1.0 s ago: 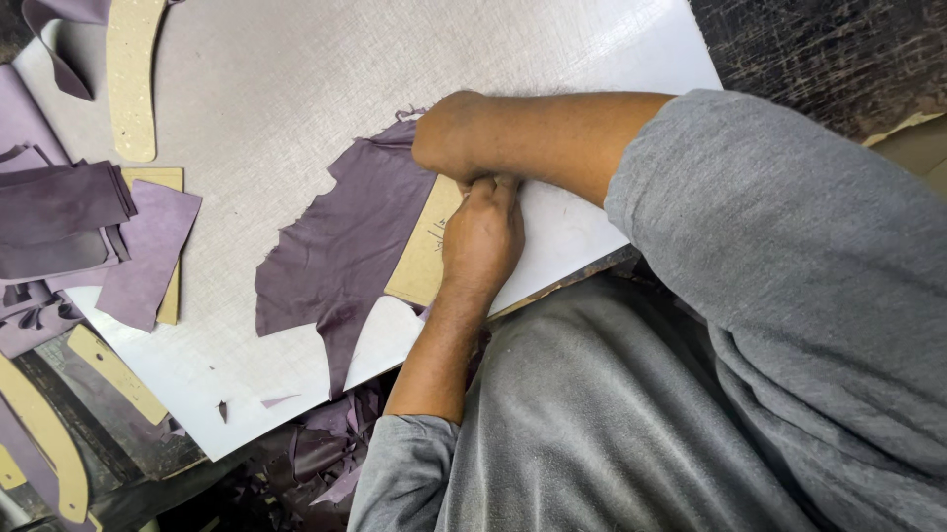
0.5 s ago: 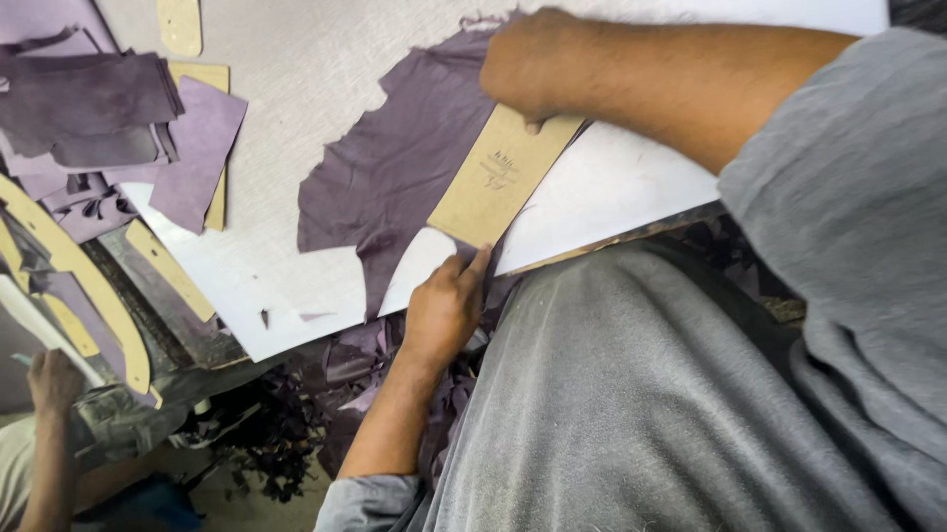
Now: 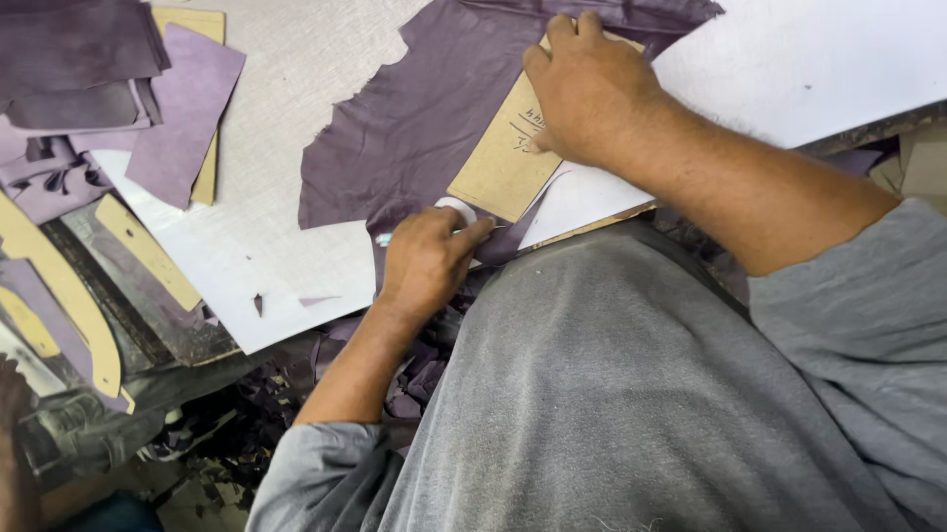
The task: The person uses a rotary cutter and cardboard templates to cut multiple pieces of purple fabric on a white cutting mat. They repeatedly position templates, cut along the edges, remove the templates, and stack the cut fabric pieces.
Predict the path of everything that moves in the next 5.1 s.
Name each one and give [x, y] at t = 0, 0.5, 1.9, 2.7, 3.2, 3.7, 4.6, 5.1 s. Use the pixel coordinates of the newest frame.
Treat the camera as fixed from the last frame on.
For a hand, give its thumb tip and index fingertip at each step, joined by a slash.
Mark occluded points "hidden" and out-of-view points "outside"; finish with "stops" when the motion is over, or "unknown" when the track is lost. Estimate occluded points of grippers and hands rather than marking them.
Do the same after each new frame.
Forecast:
rectangular cardboard template: [536, 124] [536, 124] [563, 114] [277, 131] [289, 121] [450, 94] hidden hidden
teal-handled cutter: [402, 236] [366, 172] [490, 156] [269, 222] [338, 217] [426, 216] hidden hidden
large ragged purple fabric sheet: [429, 103] [429, 103] [429, 103] [429, 103] [401, 96] [664, 71] stops
small cut purple fabric panel: hidden hidden hidden [323, 158] [183, 254] stops
left hand: [469, 244]/[490, 223] [434, 206]/[453, 192] [543, 167]/[500, 132] [291, 191]/[279, 185] [322, 193]/[313, 188] [432, 216]/[408, 181] unknown
right hand: [544, 146]/[545, 61] [534, 155]/[540, 72] outside outside outside [508, 105]/[487, 71] unknown

